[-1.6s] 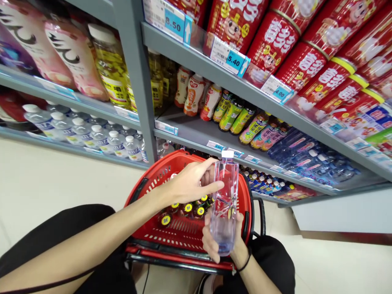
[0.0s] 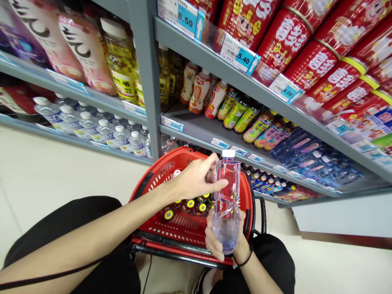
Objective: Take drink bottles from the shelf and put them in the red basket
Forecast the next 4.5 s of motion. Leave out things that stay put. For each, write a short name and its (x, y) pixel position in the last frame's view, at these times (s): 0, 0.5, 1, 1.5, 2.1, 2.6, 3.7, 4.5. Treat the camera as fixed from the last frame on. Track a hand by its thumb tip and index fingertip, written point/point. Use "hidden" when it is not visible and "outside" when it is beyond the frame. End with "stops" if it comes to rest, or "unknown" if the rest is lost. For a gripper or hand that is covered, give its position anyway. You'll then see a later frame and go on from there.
clear Ganten water bottle with white cap: (227, 203) (225, 198) (207, 185) (211, 179) (211, 178) (211, 178) (208, 186) (211, 184)
left hand: (226, 184)/(218, 172) (226, 174)/(219, 171) (203, 138)/(210, 146) (198, 136)/(204, 143) (194, 137)/(199, 142) (190, 136)/(202, 142) (193, 138)/(204, 147) (198, 141)/(203, 152)
right hand: (239, 208)/(210, 225) (234, 201)/(207, 217) (222, 198)/(201, 205) (221, 203)/(223, 187) (218, 205)/(229, 189) (214, 207)/(227, 190) (211, 210)/(224, 192) (220, 207)/(231, 186)

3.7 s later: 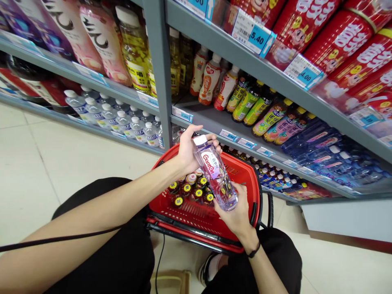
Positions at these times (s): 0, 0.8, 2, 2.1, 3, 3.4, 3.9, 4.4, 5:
clear Ganten water bottle with white cap: (216, 174) (219, 173) (225, 182) (226, 185) (231, 182) (228, 174) (236, 174) (229, 199) (201, 208)
left hand: (203, 126)/(213, 136) (207, 129)/(212, 140) (223, 145)/(230, 142) (225, 149)/(231, 144) (222, 134)/(236, 146) (222, 135)/(232, 142) (229, 151)/(232, 148) (228, 185)/(218, 183) (203, 214)/(200, 201)
right hand: (218, 198)/(231, 182) (227, 196)/(238, 176) (228, 205)/(215, 195) (232, 200)/(213, 200) (232, 203)/(225, 189) (227, 198)/(239, 182) (239, 198)/(241, 188) (242, 198)/(238, 198) (243, 200)/(241, 199)

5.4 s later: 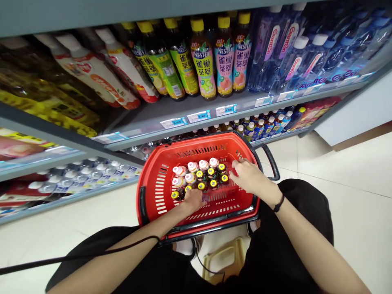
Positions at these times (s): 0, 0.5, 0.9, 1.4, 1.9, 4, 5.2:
clear Ganten water bottle with white cap: (205, 198) (201, 199) (197, 200) (192, 201) stops
clear Ganten water bottle with white cap: hidden hidden hidden hidden hidden (246, 60) (178, 168)
right hand: (230, 172)/(232, 169) (230, 176)/(232, 172) (232, 170)/(233, 168) (272, 87)/(275, 80) (281, 41)/(293, 29) (243, 69)/(243, 56) (183, 171)/(177, 189)

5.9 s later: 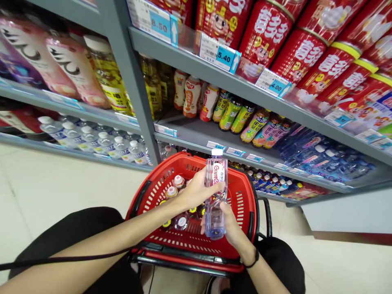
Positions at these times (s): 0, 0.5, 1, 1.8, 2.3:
clear Ganten water bottle with white cap: (216, 194) (216, 195) (221, 201) (218, 198) (217, 197)
left hand: (224, 183)/(218, 177) (225, 183)/(219, 177) (222, 169)/(223, 180) stops
right hand: (221, 201)/(202, 211) (221, 199)/(202, 213) (232, 200)/(209, 221) (229, 197)/(207, 220) (227, 198)/(206, 213)

